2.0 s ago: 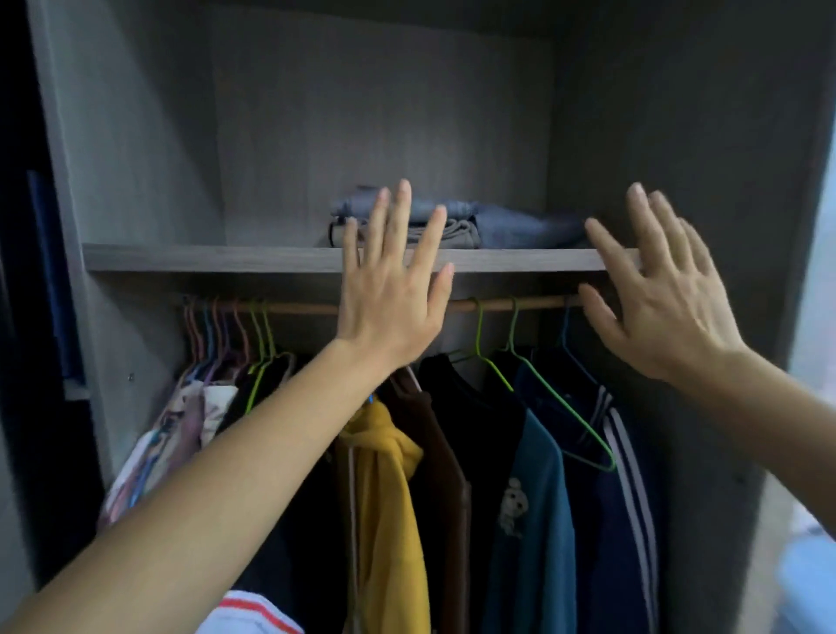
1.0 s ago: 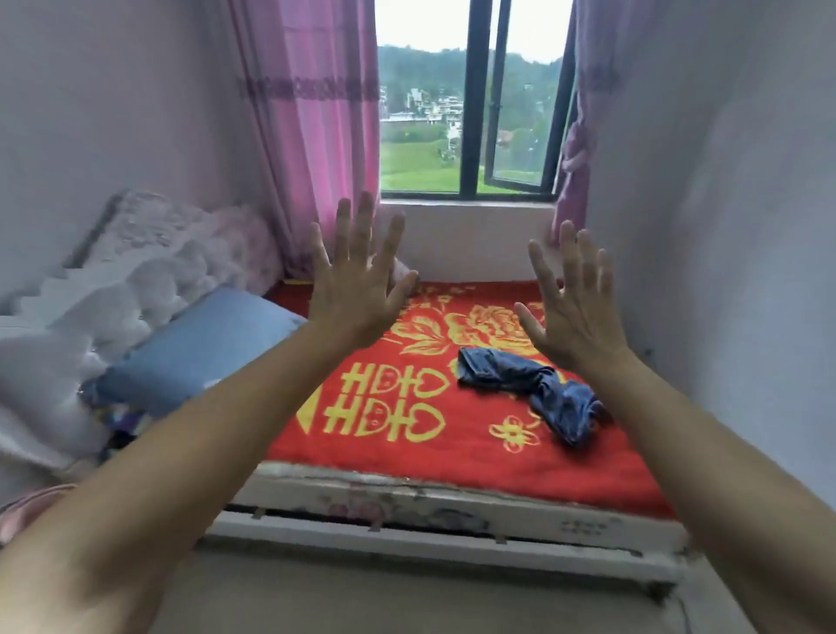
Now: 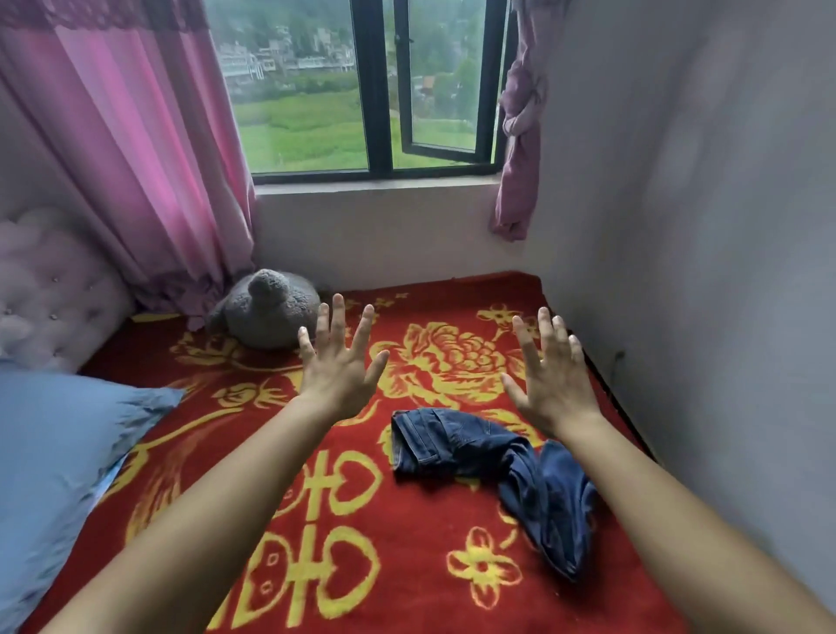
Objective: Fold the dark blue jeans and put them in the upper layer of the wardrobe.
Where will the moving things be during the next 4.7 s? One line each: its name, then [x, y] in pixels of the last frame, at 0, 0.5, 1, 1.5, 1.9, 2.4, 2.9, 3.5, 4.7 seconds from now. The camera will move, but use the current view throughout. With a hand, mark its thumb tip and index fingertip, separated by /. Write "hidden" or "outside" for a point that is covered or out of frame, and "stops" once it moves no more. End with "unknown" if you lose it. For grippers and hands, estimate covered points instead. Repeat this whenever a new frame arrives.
dark blue jeans: [512, 465] [512, 465] [494, 452] [503, 471] [484, 505] [438, 449] [420, 286] [431, 347] [381, 345]
left hand: [387, 350]/[366, 305] [383, 422]/[369, 407] [404, 457]/[397, 469] [395, 510]/[388, 508] [372, 605]/[372, 597] [288, 382]/[299, 375] [216, 219]/[232, 188] [119, 11]/[100, 1] [273, 330]/[261, 339]
right hand: [504, 376]/[523, 317] [449, 424]/[462, 395] [424, 475]/[430, 455] [480, 477]/[479, 488] [448, 561]/[448, 570] [489, 360]/[482, 364] [626, 147]/[613, 149] [813, 6]/[766, 16] [477, 326]/[479, 318]

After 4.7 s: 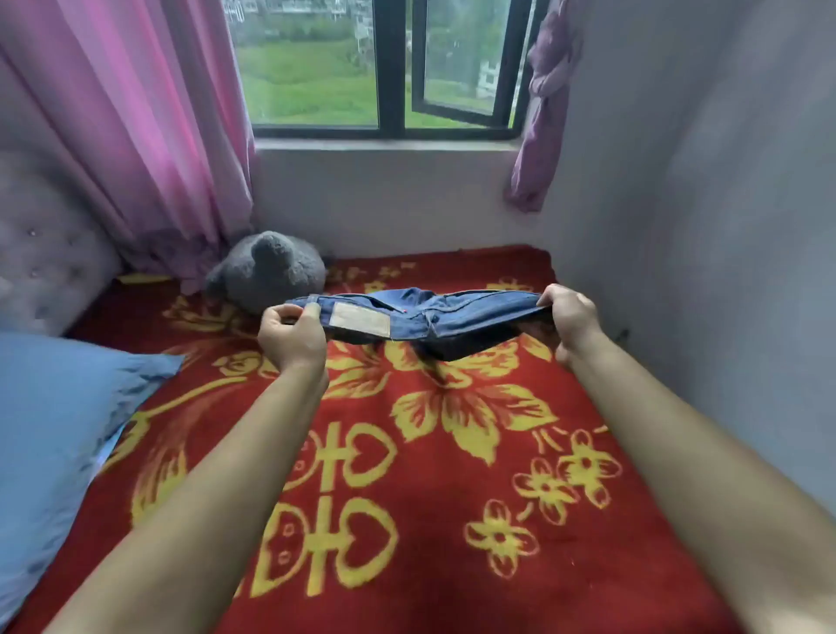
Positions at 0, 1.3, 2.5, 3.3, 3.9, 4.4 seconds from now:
dark blue jeans: [425, 320] [415, 531] [412, 546] [364, 536] [341, 530] [360, 521]
left hand: [312, 300]/[301, 310] [374, 630]/[364, 587] [518, 627]/[495, 621] outside/[333, 625] [306, 633]/[306, 630] [337, 612]/[327, 624]
right hand: [538, 303]/[539, 295] [503, 614]/[525, 593] [501, 541]/[498, 550] [338, 492]/[337, 486] [340, 496]/[350, 481] [396, 579]/[410, 593]

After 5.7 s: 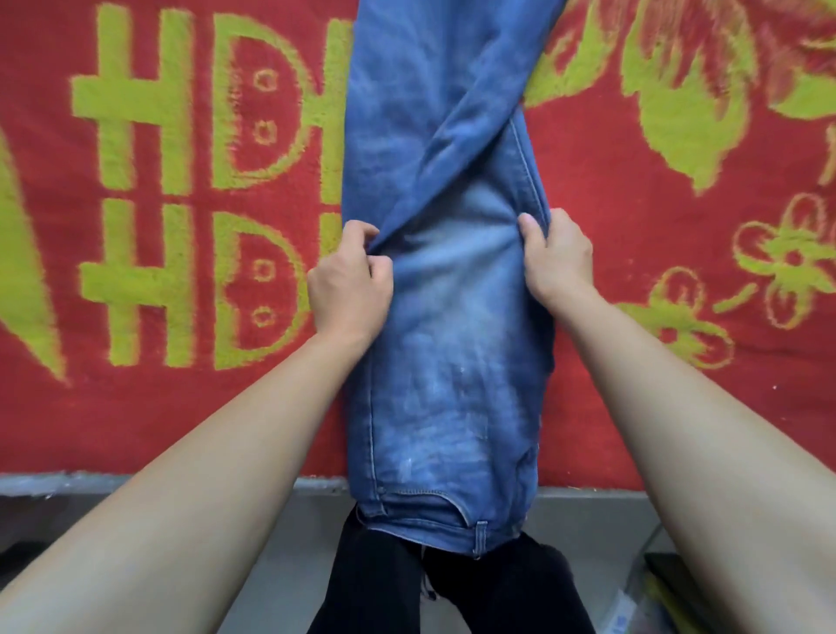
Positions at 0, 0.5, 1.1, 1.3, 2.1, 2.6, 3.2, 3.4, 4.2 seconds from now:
dark blue jeans: [444, 248] [460, 198] [482, 123] [496, 98] [471, 142] [481, 122] [481, 174] [475, 133] [458, 116]
left hand: [369, 257]/[369, 235] [365, 143]/[347, 152] outside outside [398, 11]/outside [340, 63]/outside [427, 161]/[441, 155] outside [568, 180]/[542, 132]
right hand: [524, 219]/[534, 233] [534, 153]/[550, 133] outside outside outside [559, 43]/[556, 4] [567, 143]/[547, 136] outside outside

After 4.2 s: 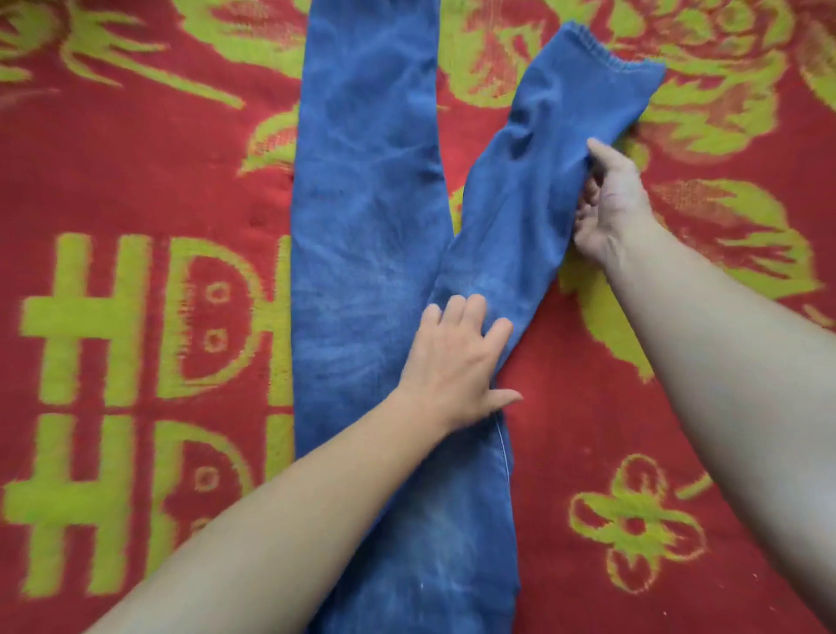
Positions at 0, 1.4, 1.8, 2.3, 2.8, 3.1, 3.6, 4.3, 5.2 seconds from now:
dark blue jeans: [405, 320] [393, 288] [384, 327] [384, 378] [400, 483] [404, 516] outside outside outside
left hand: [513, 388]/[484, 342] [319, 240]/[317, 262] [285, 241]/[293, 261] [301, 268]/[258, 239] outside/[290, 620] outside outside outside outside
right hand: [579, 149]/[569, 160] [314, 113]/[368, 112] [312, 143]/[305, 132] [400, 357]/[419, 305] outside/[515, 588] outside outside outside outside

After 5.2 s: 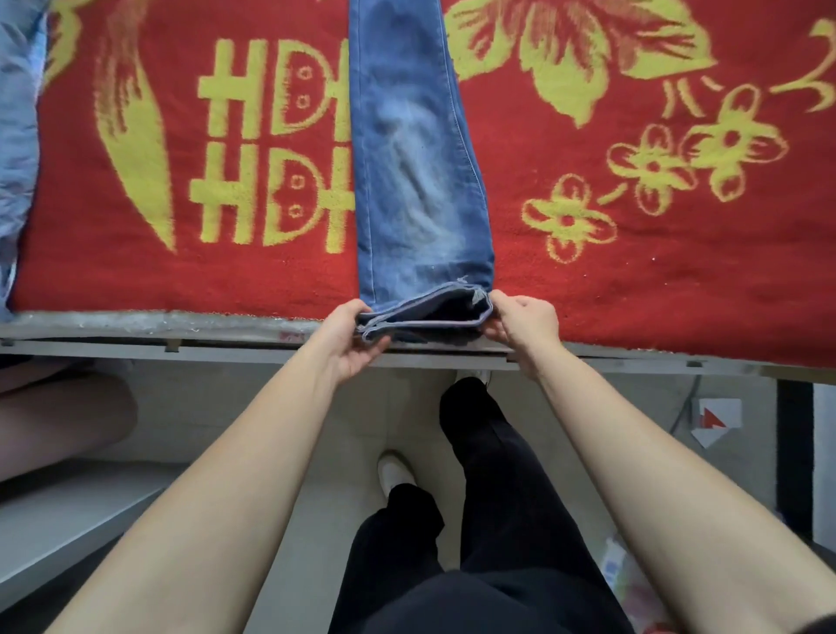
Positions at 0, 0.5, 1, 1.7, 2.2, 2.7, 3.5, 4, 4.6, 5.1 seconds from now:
dark blue jeans: [418, 163] [415, 158] [415, 182] [405, 159] [401, 141] [403, 140] [405, 141] [403, 124] [402, 117] [402, 184]
left hand: [373, 312]/[376, 317] [374, 256]/[350, 242] [390, 255]/[389, 224] [384, 279]/[403, 251] [348, 125]/[342, 114] [387, 176]/[368, 153] [369, 148]/[344, 143] [361, 120]/[317, 105] [360, 201]/[377, 152] [326, 215]/[340, 216]
right hand: [483, 301]/[484, 316] [454, 227]/[469, 210] [450, 241]/[444, 214] [457, 278]/[432, 242] [449, 99]/[446, 93] [426, 162]/[440, 119] [435, 123]/[472, 128] [448, 108]/[487, 85] [454, 191]/[431, 147] [461, 210]/[441, 202]

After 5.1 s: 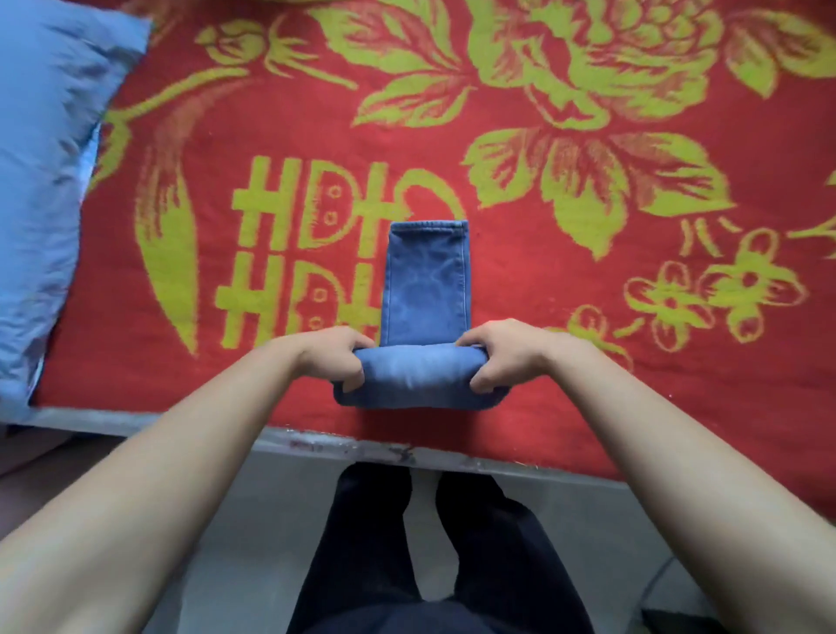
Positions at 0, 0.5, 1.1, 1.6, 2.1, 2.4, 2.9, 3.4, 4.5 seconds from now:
dark blue jeans: [423, 353] [422, 276] [424, 283] [420, 301] [408, 353] [370, 422] hidden hidden hidden
left hand: [348, 387]/[361, 379] [403, 277]/[400, 243] [404, 245]/[400, 205] [408, 278]/[393, 259] [378, 348]/[383, 324] [333, 446]/[334, 412] unknown
right hand: [480, 386]/[460, 368] [474, 250]/[478, 212] [439, 235]/[448, 191] [432, 275]/[448, 253] [435, 325]/[423, 311] [398, 397]/[386, 385] unknown

